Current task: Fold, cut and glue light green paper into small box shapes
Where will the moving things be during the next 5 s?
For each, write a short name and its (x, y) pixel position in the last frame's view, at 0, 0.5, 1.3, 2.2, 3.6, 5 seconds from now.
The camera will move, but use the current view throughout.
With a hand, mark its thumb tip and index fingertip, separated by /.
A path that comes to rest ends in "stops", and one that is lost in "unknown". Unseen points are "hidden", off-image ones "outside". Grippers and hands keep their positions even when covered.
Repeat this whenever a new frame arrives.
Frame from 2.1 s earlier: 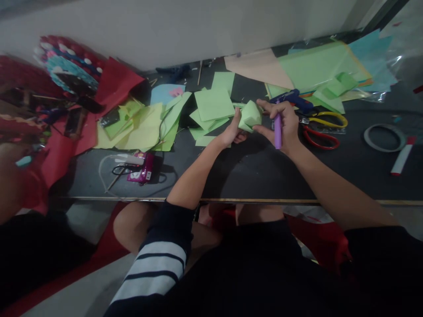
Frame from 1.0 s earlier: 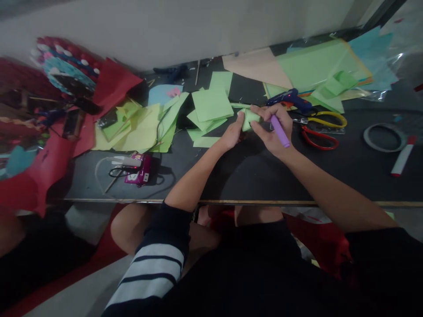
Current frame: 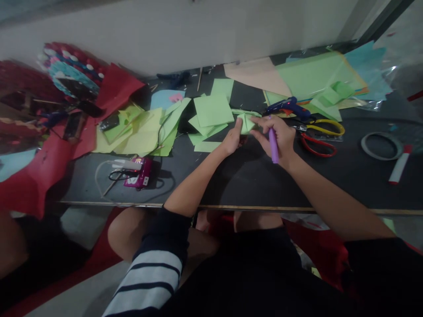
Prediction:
small light green paper box: (247, 123) (248, 124) (248, 124) (243, 120) (239, 121) (234, 121)
purple pen-shaped craft tool: (274, 145) (278, 145) (281, 139) (261, 152) (286, 118) (296, 117)
left hand: (241, 109)/(244, 140) (245, 112)/(245, 140) (243, 118)/(246, 140) (227, 110)/(249, 135) (236, 112)/(239, 108) (245, 127)/(240, 113)
right hand: (247, 131)/(262, 135) (248, 132)/(263, 136) (249, 127)/(265, 130) (245, 143)/(247, 144) (281, 103)/(282, 117) (287, 108)/(283, 112)

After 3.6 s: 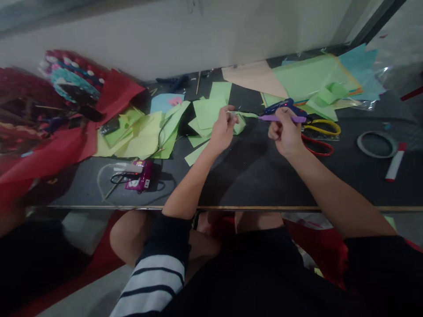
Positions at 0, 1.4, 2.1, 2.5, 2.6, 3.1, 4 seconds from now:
small light green paper box: (238, 123) (233, 123) (232, 124) (233, 127) (233, 129) (235, 135) (253, 121)
purple pen-shaped craft tool: (283, 119) (292, 118) (327, 113) stops
left hand: (235, 115)/(237, 111) (244, 128)/(238, 115) (228, 123)/(225, 126) (236, 128)/(226, 127) (236, 132)/(227, 131) (235, 142)/(228, 140) (248, 125)/(245, 118)
right hand: (277, 105)/(279, 118) (284, 109)/(280, 113) (261, 125)/(257, 125) (253, 132)/(249, 130) (251, 133)/(247, 131) (240, 147)/(240, 128) (254, 130)/(253, 111)

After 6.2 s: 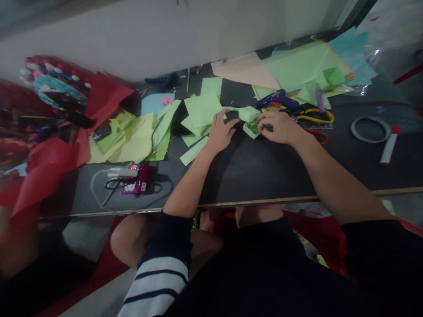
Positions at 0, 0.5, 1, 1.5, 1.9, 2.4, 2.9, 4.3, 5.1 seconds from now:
small light green paper box: (249, 121) (247, 124) (245, 126) (241, 128) (243, 124) (243, 120) (243, 123) (237, 120) (239, 124)
left hand: (231, 127)/(238, 121) (236, 134)/(240, 132) (235, 133)/(239, 130) (230, 130)/(238, 133) (244, 139)/(238, 127) (245, 137)/(239, 123) (243, 142)/(239, 123) (239, 134)/(233, 116) (242, 141)/(236, 109)
right hand: (260, 130)/(256, 135) (261, 130)/(258, 138) (256, 131)/(249, 137) (245, 138)/(245, 139) (245, 138)/(247, 134) (243, 138)/(248, 105) (245, 142)/(247, 113) (249, 131)/(240, 116) (250, 130)/(240, 119)

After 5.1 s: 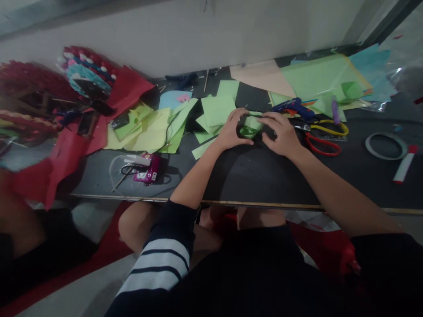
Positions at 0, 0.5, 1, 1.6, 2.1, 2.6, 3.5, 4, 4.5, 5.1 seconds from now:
small light green paper box: (251, 127) (255, 127) (250, 127) (251, 130) (247, 131) (244, 131) (236, 131) (239, 125) (241, 126) (253, 123)
left hand: (253, 144)/(250, 112) (251, 141)/(251, 116) (251, 140)/(252, 110) (252, 138)/(256, 121) (250, 139)/(252, 123) (247, 136)/(237, 97) (234, 142)/(231, 114) (243, 135)/(242, 117) (243, 135)/(246, 119) (255, 138)/(255, 111)
right hand: (262, 134)/(253, 123) (261, 134)/(259, 117) (263, 128)/(268, 97) (260, 135)/(257, 108) (257, 137)/(250, 128) (258, 135)/(252, 120) (255, 139)/(248, 124) (254, 138)/(248, 120) (254, 138)/(248, 122) (262, 124)/(258, 111)

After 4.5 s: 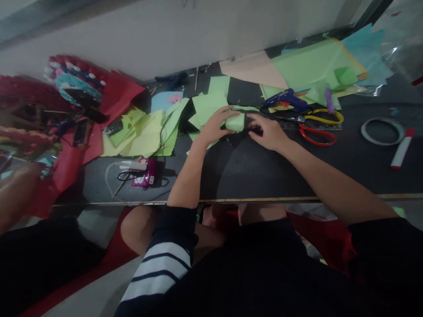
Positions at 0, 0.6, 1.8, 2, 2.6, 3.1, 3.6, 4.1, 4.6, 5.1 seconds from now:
small light green paper box: (235, 122) (247, 119) (257, 119) (257, 124) (255, 123) (255, 120) (253, 120) (251, 117) (255, 117) (253, 121)
left hand: (237, 132)/(239, 114) (250, 133)/(247, 106) (251, 123)/(255, 108) (256, 137)/(262, 110) (253, 131)/(254, 118) (249, 124)/(252, 118) (246, 125)/(249, 122) (247, 124)/(247, 123) (253, 129)/(253, 116) (251, 120)/(247, 105)
right hand: (249, 134)/(242, 117) (255, 119)/(251, 105) (246, 127)/(249, 111) (256, 112)/(250, 113) (252, 111)/(251, 120) (257, 104)/(250, 120) (251, 111)/(251, 115) (246, 115)/(251, 116) (247, 116)/(249, 120) (244, 122)/(247, 123)

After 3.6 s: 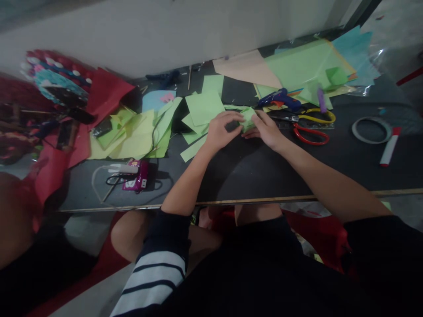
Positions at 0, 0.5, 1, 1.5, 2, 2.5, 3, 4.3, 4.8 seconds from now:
small light green paper box: (248, 120) (245, 117) (250, 117) (248, 121) (247, 121) (243, 134) (241, 133) stops
light green paper strip: (194, 149) (194, 149) (194, 149) (194, 149) (194, 149) (194, 149) (194, 149) (211, 143) (214, 151)
left hand: (241, 125)/(244, 122) (241, 124)/(242, 123) (247, 129)/(248, 116) (246, 120)/(241, 105) (244, 125)/(239, 107) (251, 141)/(246, 119) (248, 134)/(244, 117) (208, 154)/(208, 157) (215, 157)/(207, 156)
right hand: (245, 111)/(246, 115) (241, 115)/(245, 116) (242, 116)/(244, 120) (238, 122)/(241, 123) (243, 118)/(244, 118) (247, 125)/(244, 123) (248, 117)/(246, 118) (267, 116)/(266, 113) (265, 116)/(265, 115)

